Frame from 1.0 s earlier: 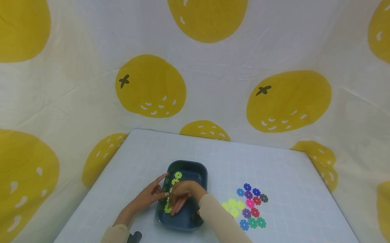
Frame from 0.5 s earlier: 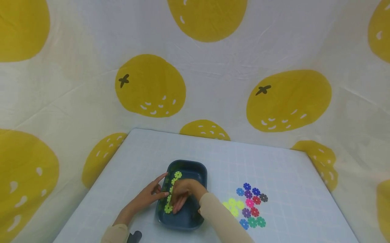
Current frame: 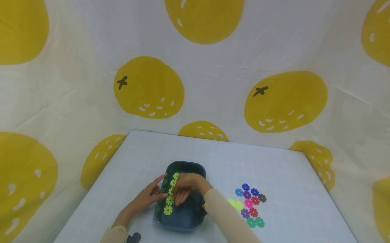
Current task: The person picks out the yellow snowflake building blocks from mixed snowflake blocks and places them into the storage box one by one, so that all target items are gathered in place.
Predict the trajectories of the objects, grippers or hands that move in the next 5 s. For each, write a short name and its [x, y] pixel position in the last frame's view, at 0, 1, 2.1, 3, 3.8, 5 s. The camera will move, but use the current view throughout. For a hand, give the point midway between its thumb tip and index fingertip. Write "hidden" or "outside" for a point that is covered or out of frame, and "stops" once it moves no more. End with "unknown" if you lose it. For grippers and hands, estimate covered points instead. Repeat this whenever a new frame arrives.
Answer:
right hand: [171, 198] [215, 183] [243, 200] [240, 204] [239, 206] [238, 203]

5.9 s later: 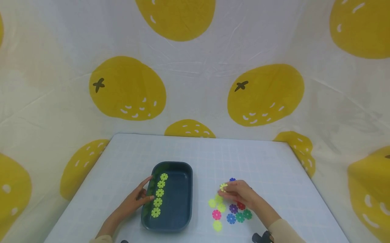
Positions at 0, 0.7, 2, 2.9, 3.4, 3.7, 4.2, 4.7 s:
yellow snowflake block: [224, 187] [210, 180] [178, 168] [168, 168] [169, 171] [170, 175] [172, 177] [173, 177]
right hand: [222, 189] [207, 182] [175, 169] [165, 168] [168, 172] [169, 175] [174, 176] [178, 175]

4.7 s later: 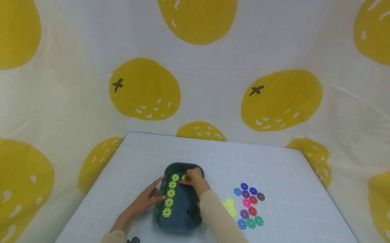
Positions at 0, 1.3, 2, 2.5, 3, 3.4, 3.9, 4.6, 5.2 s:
right hand: [190, 176] [194, 167] [226, 182] [233, 192] [233, 200] [231, 202] [230, 203] [233, 204] [231, 198]

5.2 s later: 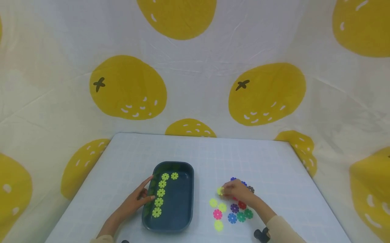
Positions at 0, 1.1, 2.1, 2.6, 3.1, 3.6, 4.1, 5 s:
yellow snowflake block: [221, 191] [209, 177] [180, 173] [171, 174] [168, 177] [170, 180] [172, 184] [172, 184]
right hand: [221, 194] [208, 178] [179, 174] [170, 174] [167, 177] [169, 181] [175, 185] unknown

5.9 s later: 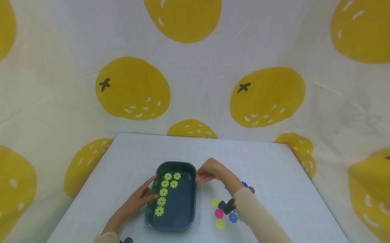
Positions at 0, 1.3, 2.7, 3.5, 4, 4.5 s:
yellow snowflake block: [224, 206] [224, 206] [225, 206] [227, 206] [225, 197] [223, 192]
right hand: [196, 175] [226, 203] [223, 209] [223, 210] [223, 200] [223, 194]

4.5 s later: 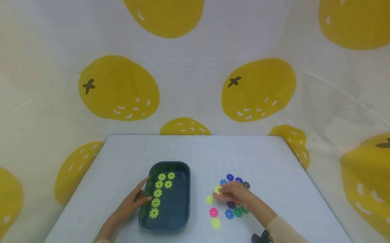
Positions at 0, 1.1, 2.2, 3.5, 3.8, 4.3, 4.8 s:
yellow snowflake block: [218, 190] [203, 176] [176, 177] [163, 182] [163, 184] [166, 190] [170, 193]
right hand: [218, 191] [200, 177] [173, 178] [161, 183] [162, 184] [164, 191] [168, 194]

